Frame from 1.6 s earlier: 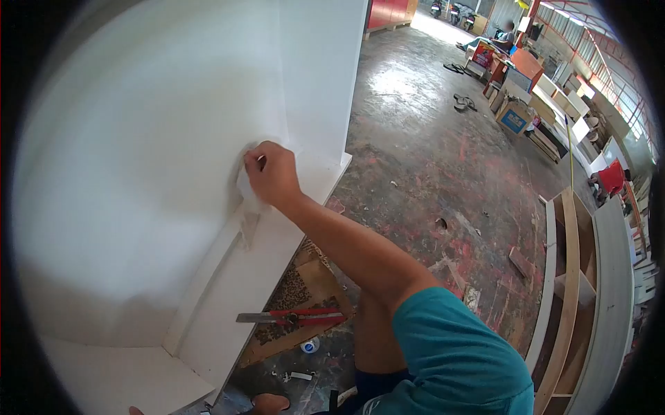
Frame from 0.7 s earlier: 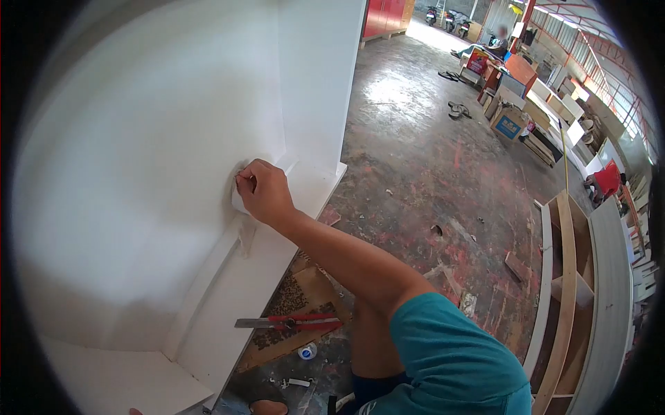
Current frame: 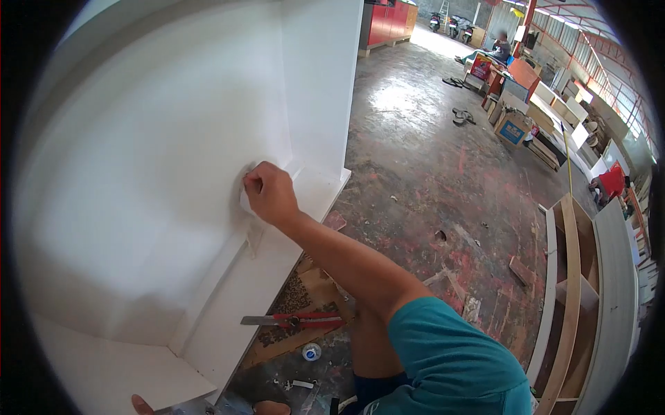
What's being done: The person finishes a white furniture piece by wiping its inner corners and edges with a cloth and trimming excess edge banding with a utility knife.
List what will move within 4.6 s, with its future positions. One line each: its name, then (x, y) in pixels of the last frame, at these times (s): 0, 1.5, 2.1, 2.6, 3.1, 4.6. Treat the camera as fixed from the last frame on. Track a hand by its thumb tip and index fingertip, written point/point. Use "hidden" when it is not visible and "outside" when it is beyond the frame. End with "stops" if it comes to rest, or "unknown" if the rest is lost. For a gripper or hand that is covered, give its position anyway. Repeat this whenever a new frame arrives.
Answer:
white wiping cloth: (250, 215) hidden (260, 202) (271, 195) (266, 204) (269, 204)
right hand: (252, 176)/(255, 178) (246, 183)/(258, 176) (246, 168)/(257, 162) (257, 162)/(272, 153) (248, 171)/(260, 166) (252, 164)/(264, 163)

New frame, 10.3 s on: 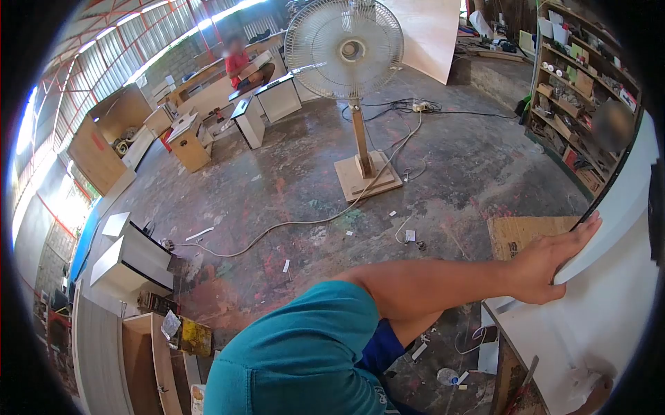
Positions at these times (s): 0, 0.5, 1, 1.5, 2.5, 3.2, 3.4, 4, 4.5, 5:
left hand: (558, 282)/(594, 213) (557, 284)/(593, 215) (558, 282)/(595, 215) (557, 283)/(595, 215) (557, 284)/(594, 213) (564, 274)/(574, 242) (561, 275)/(572, 237) (562, 272)/(573, 237) (557, 259)/(561, 228) (554, 250)/(554, 218)

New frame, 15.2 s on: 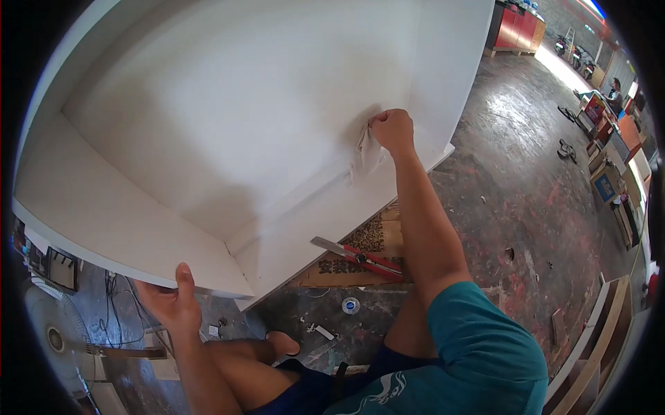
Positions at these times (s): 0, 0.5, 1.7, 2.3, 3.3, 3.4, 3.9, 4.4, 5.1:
white wiping cloth: (367, 151) (367, 149) (326, 146) (354, 144) (336, 170) (355, 160) (352, 153) (391, 135) (397, 134)
left hand: (178, 265)/(148, 249) (178, 264)/(147, 249) (181, 266)/(153, 248) (181, 266)/(154, 247) (175, 260)/(145, 243) (175, 260)/(145, 243) (174, 260)/(146, 245) (181, 263)/(152, 247) (172, 279)/(102, 239)
right hand: (371, 120)/(375, 124) (365, 114)/(367, 119) (333, 114)/(334, 115) (353, 101)/(353, 101) (337, 159)/(338, 157) (356, 149)/(356, 148) (366, 134)/(367, 136) (400, 125)/(401, 122) (395, 111)/(403, 114)

